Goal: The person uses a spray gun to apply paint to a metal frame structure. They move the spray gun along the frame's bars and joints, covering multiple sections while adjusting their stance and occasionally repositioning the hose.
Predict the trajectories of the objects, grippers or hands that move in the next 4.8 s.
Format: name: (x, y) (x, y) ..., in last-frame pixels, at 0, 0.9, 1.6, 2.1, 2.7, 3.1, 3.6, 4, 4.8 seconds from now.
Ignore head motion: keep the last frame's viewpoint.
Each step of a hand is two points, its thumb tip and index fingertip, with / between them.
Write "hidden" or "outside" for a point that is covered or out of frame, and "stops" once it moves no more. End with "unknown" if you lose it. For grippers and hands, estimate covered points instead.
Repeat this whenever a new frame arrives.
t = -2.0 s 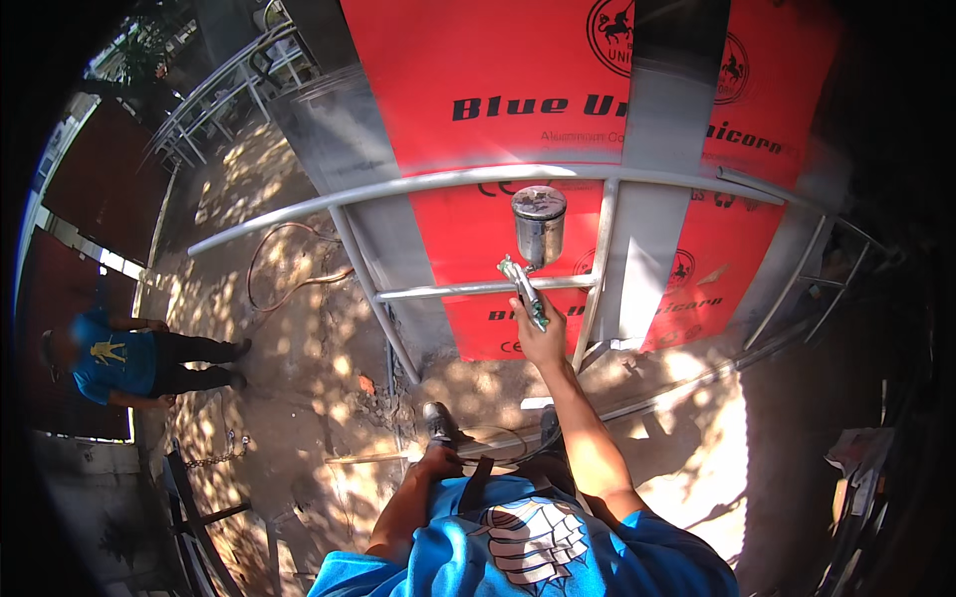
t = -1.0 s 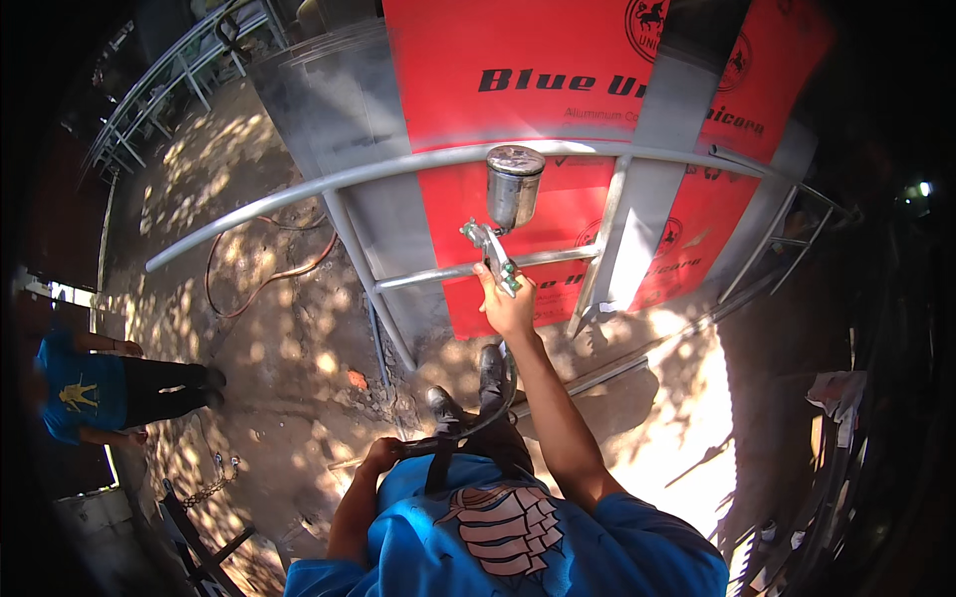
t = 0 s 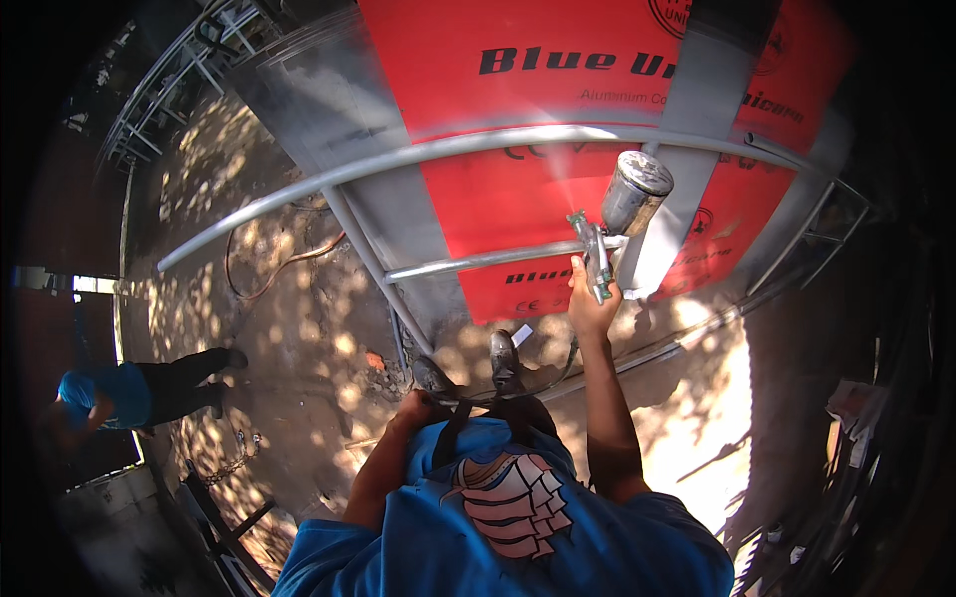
metal spray gun with paint cup: (614, 230) (505, 263) (426, 255) (483, 249) (505, 284) (438, 282) (611, 291) (570, 273) (695, 283)
black air hose: (500, 398) (448, 411) (436, 413) (452, 405) (437, 409) (446, 409) (457, 407) (465, 401) (507, 385)
left hand: (439, 409)/(433, 403) (380, 413)/(381, 408) (368, 414)/(367, 409) (372, 409)/(370, 406) (378, 402)/(379, 397) (382, 404)/(380, 397) (401, 403)/(395, 399) (420, 399)/(408, 391) (454, 352)/(454, 345)
right hand: (574, 261)/(577, 266) (465, 288)/(473, 291) (399, 300)/(408, 296) (449, 282)/(457, 284) (462, 317)/(470, 317) (416, 328)/(425, 313) (561, 309)/(569, 308) (543, 322)/(552, 307) (651, 300)/(656, 299)

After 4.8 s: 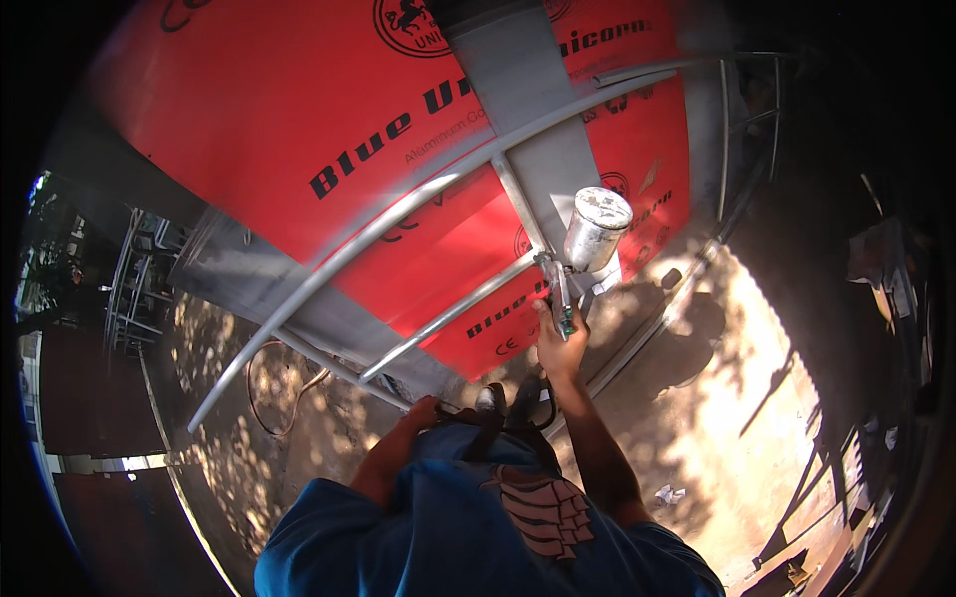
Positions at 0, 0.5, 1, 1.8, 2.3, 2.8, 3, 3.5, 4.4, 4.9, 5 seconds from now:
metal spray gun with paint cup: (578, 261) (508, 280) (573, 230) (593, 206) (682, 172) (741, 164) (720, 160) (710, 156) (706, 134) (734, 119) (736, 122)
black air hose: (500, 427) (503, 382) (547, 395) (552, 372) (591, 359) (635, 332) (650, 331) (661, 307) (682, 294) (759, 200) (760, 202)
left hand: (440, 418)/(439, 411) (463, 387)/(469, 380) (480, 371)/(481, 362) (504, 355)/(502, 350) (540, 350)/(531, 348) (590, 330)/(581, 332) (612, 328)/(604, 332) (622, 305)/(617, 313) (633, 272)/(629, 278) (650, 311)/(646, 309) (652, 313)/(648, 310)
right hand: (538, 303)/(548, 298) (506, 337)/(508, 326) (548, 271)/(551, 281) (586, 256)/(585, 261) (664, 201)/(663, 211) (730, 185)/(726, 196) (720, 191)/(715, 197) (699, 180)/(701, 190) (712, 161)/(708, 161) (727, 130)/(725, 130) (727, 133)/(726, 133)

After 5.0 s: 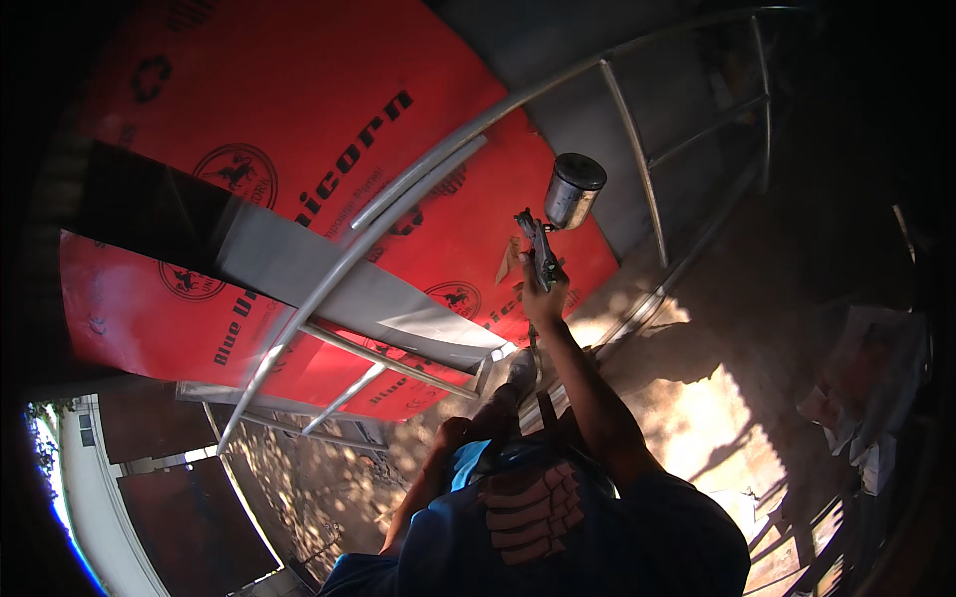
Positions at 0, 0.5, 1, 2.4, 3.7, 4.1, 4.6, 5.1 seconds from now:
metal spray gun with paint cup: (556, 221) (512, 248) (532, 234) (330, 384) (333, 374) (334, 373) (397, 401) (419, 400)
black air hose: (538, 381) (551, 369) (517, 365) (378, 481) (367, 472) (366, 459) (427, 442) (450, 445)
left hand: (468, 432)/(469, 426) (447, 451)/(445, 452) (460, 467)/(464, 469) (464, 525)/(476, 529) (479, 514)/(462, 517) stops
right hand: (521, 257)/(522, 255) (503, 291)/(503, 290) (499, 274)/(502, 274) (344, 415)/(348, 409) (341, 399)/(343, 392) (343, 399)/(343, 393) (398, 427)/(402, 421) (418, 426)/(423, 422)

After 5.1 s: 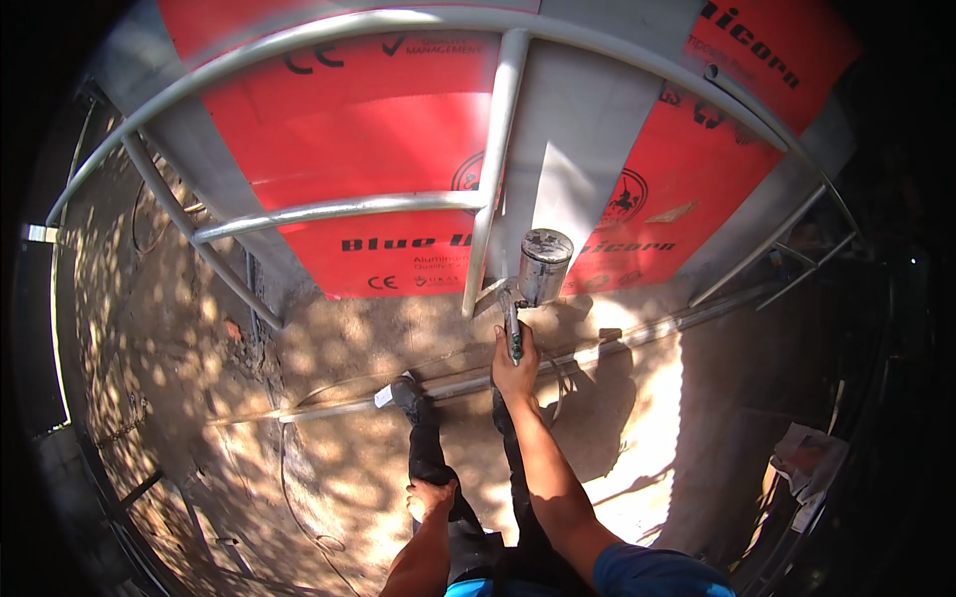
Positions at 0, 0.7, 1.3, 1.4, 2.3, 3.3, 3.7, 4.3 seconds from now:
metal spray gun with paint cup: (530, 288) (583, 170) (592, 163) (580, 183) (523, 295) (601, 207) (542, 290) (497, 348)
black air hose: (559, 381) (475, 355) (478, 349) (476, 346) (556, 379) (483, 368) (470, 378) (454, 367)
left hand: (455, 483)/(415, 484) (454, 480)/(413, 478) (457, 480)/(416, 480) (456, 480)/(416, 479) (461, 483)/(421, 483) (441, 476)/(403, 462) (434, 479)/(391, 458) (524, 455)/(527, 437)
right hand: (498, 328)/(507, 325) (530, 215)/(543, 208) (536, 207)/(549, 205) (529, 229)/(540, 224) (495, 332)/(503, 329) (523, 252)/(542, 238) (503, 330)/(514, 320) (474, 378)/(481, 371)

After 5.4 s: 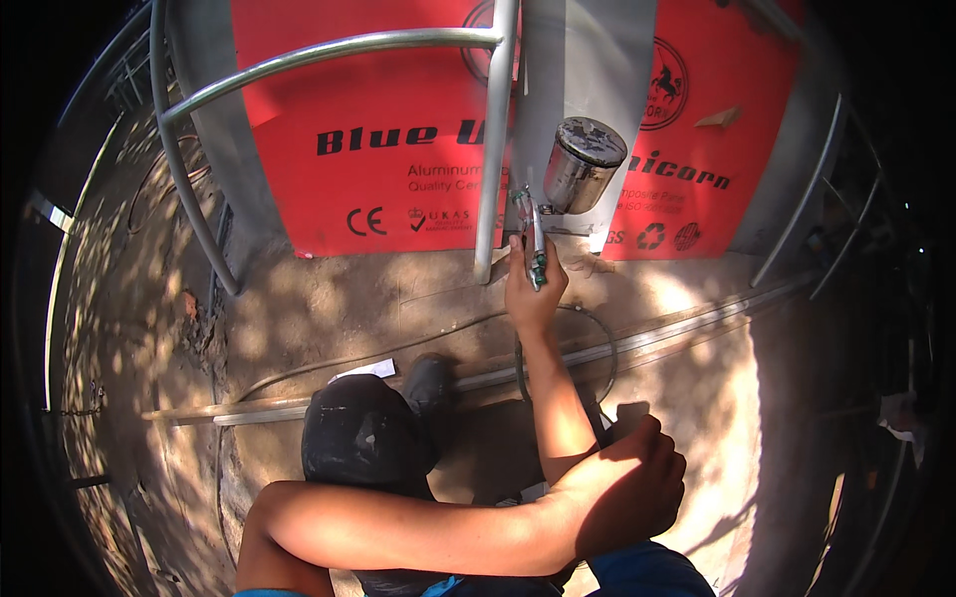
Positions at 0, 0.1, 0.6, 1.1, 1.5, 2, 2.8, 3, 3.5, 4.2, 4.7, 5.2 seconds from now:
metal spray gun with paint cup: (559, 197) (566, 179) (528, 257) (511, 302) (517, 294) (550, 278) (507, 303) (509, 299) (537, 248) (571, 202) (528, 287) (544, 205)
black air hose: (481, 319) (485, 319) (467, 326) (462, 328) (462, 328) (469, 326) (462, 327) (463, 326) (476, 325) (485, 322) (472, 322) (472, 324)
left hand: (632, 496)/(645, 473) (642, 496)/(652, 473) (641, 507)/(643, 488) (641, 512)/(640, 489) (636, 517)/(631, 497) (629, 514)/(627, 495) (631, 505)/(634, 490) (630, 503)/(634, 489) (616, 501)/(625, 485) (613, 522)/(635, 495) (611, 507)/(637, 485) (622, 512)/(635, 497)
right hand: (514, 240)/(525, 232) (515, 229)/(526, 219) (496, 297)/(505, 291) (487, 337)/(496, 339) (491, 328)/(499, 330) (506, 314)/(515, 306) (486, 340)/(495, 339) (487, 335)/(498, 334) (502, 288)/(512, 284) (520, 251)/(531, 243) (496, 335)/(506, 333) (504, 254)/(516, 249)

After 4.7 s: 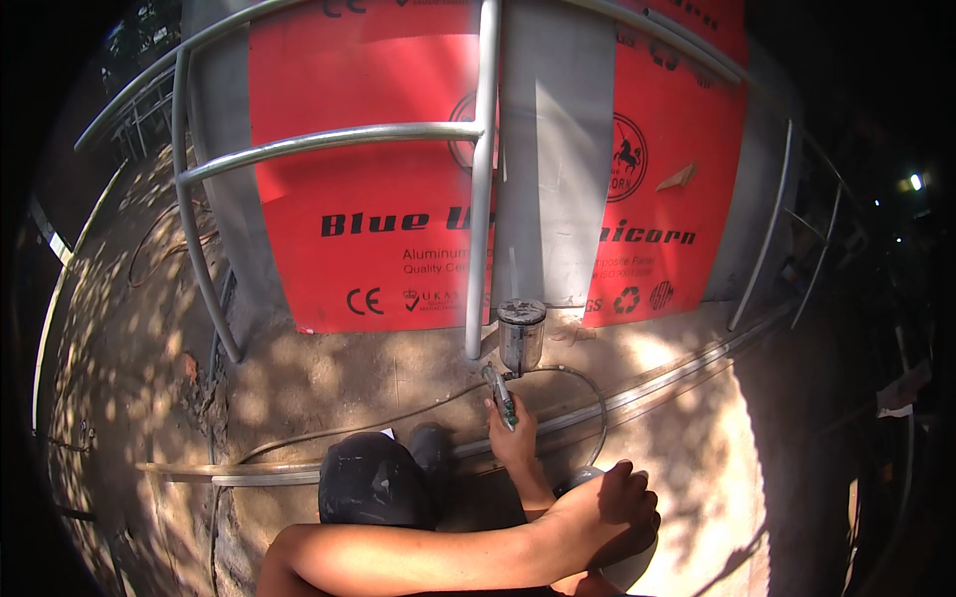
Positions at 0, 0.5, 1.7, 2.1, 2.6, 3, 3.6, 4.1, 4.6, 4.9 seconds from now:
metal spray gun with paint cup: (515, 355) (525, 280) (508, 341) (519, 310) (555, 168) (543, 210) (507, 340) (543, 246) (589, 102) (579, 117)
black air hose: (466, 390) (468, 389) (457, 398) (463, 387) (470, 374) (470, 370) (456, 386) (465, 374) (478, 352) (479, 351)
left hand: (609, 534)/(632, 512) (620, 536)/(630, 521) (633, 545)/(635, 532) (630, 552)/(641, 535) (657, 510)/(660, 501) (634, 520)/(640, 522) (652, 512)/(688, 501) (653, 485)/(688, 471) (656, 481)/(690, 453) (659, 482)/(700, 453)
right hand: (489, 400)/(498, 398) (492, 325)/(503, 321) (483, 375)/(494, 372) (486, 355)/(500, 348) (508, 214)/(520, 215) (502, 259)/(514, 256) (481, 388)/(492, 384) (506, 292)/(515, 290) (529, 147)/(539, 147) (521, 169)/(535, 167)

